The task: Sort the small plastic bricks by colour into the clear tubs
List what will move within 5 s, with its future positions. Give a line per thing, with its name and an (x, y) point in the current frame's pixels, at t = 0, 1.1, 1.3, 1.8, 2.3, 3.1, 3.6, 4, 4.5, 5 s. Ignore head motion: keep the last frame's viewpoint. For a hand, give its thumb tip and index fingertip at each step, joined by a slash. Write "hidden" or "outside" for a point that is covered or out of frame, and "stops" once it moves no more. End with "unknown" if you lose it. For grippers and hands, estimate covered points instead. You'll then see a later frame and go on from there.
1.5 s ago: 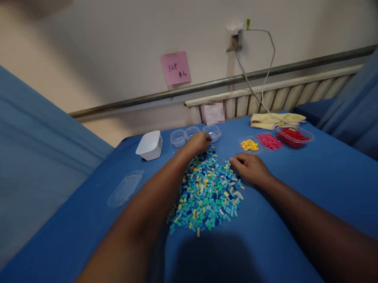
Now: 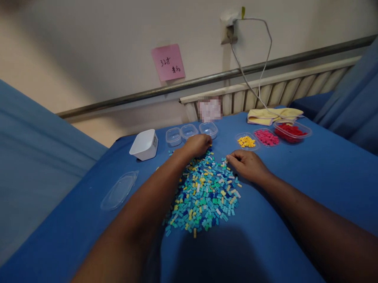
pile of mixed blue, teal and yellow bricks: (203, 194) (200, 192) (194, 190) (202, 192) stops
left hand: (207, 146)/(209, 145) (209, 171)/(203, 158) (226, 196)/(218, 172) (175, 192)/(178, 180) (177, 170)/(181, 170) (169, 189)/(170, 197) (176, 183)/(180, 181) (205, 159)/(205, 157) (230, 138)/(232, 133) (193, 188)/(191, 173)
right hand: (227, 156)/(232, 166) (231, 156)/(229, 157) (231, 158)/(229, 159) (231, 161)/(229, 162) (230, 160)/(229, 163) (231, 161)/(230, 163) (231, 161)/(230, 163) (228, 159)/(226, 161) (228, 158)/(226, 161) (229, 162)/(227, 164)

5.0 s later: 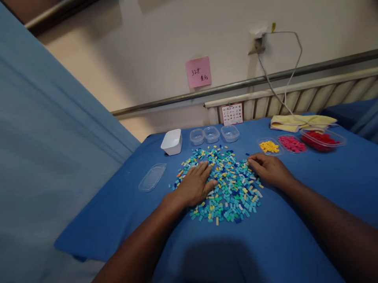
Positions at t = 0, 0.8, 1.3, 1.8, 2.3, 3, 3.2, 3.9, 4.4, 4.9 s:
left hand: (215, 180)/(212, 167) (199, 161)/(202, 161) (208, 158)/(209, 158) (258, 136)/(260, 134) (219, 161)/(218, 153) (225, 178)/(225, 173) (211, 162)/(211, 167) (215, 169)/(222, 171) (222, 165)/(223, 168) (239, 160)/(238, 160)
right hand: (249, 161)/(247, 163) (249, 160)/(248, 163) (249, 159)/(247, 162) (248, 157)/(247, 161) (249, 158)/(246, 161) (233, 179)/(228, 177) (240, 167)/(243, 176) (249, 155)/(248, 164) (247, 158)/(246, 164) (240, 163)/(238, 161)

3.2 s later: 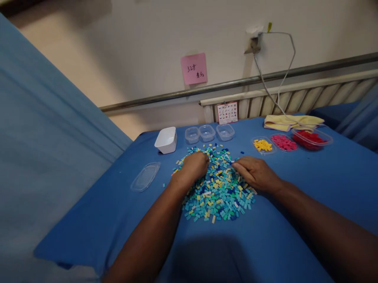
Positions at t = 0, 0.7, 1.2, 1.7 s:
left hand: (207, 161)/(206, 166) (210, 168)/(217, 170) (217, 164)/(218, 167) (235, 159)/(233, 159)
right hand: (235, 165)/(238, 174) (244, 154)/(243, 163) (242, 156)/(241, 162) (235, 162)/(233, 159)

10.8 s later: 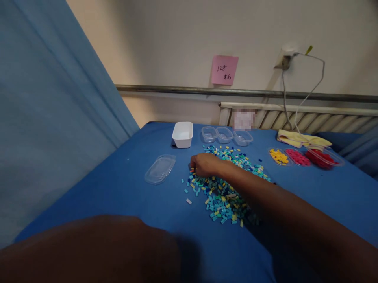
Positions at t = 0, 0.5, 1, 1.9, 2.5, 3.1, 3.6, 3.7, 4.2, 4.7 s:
small yellow brick: hidden hidden hidden hidden hidden hidden (264, 166) (264, 166) (289, 157) (278, 149)
right hand: (198, 172)/(192, 169) (255, 167)/(248, 166) (270, 165)/(266, 163) (268, 171)/(262, 170) (264, 175)/(261, 172) (268, 170)/(261, 169) (264, 169)/(261, 170) (263, 169)/(261, 171) (290, 158)/(288, 157) (280, 150)/(277, 148)

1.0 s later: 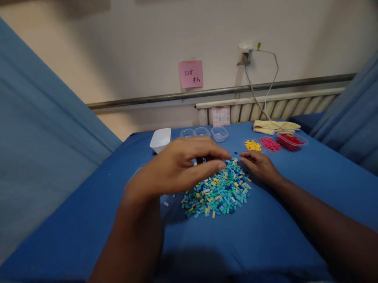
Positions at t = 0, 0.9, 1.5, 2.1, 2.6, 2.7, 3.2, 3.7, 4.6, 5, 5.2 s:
small yellow brick: hidden hidden hidden hidden (234, 162) (234, 162) (260, 149) (253, 142) hidden hidden hidden
left hand: (208, 160)/(215, 156) (213, 175)/(216, 176) (212, 170)/(216, 168) (239, 163)/(233, 165) (237, 162)/(235, 165) (237, 163)/(236, 166) (190, 151)/(190, 154) (181, 156)/(182, 158) stops
right hand: (242, 159)/(240, 158) (238, 166)/(234, 165) (235, 170)/(233, 168) (236, 165)/(231, 165) (233, 164)/(233, 166) (233, 165)/(233, 166) (261, 150)/(260, 148) (255, 143)/(253, 141) (209, 156)/(205, 158) (210, 155)/(206, 156) (216, 157)/(212, 160)

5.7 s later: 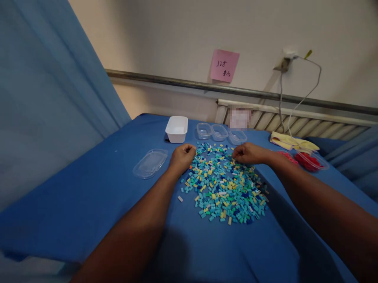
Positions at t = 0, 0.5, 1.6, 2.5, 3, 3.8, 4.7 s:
left hand: (195, 148)/(196, 152) (196, 149)/(196, 153) (196, 149)/(197, 152) (196, 148)/(196, 152) (197, 147)/(196, 152) (197, 148)/(196, 152) (213, 182)/(217, 185)
right hand: (238, 160)/(234, 162) (233, 162)/(230, 164) (208, 162)/(205, 161) (272, 153)/(271, 152) (275, 157)/(274, 157) (263, 163)/(257, 163) (245, 194)/(239, 197)

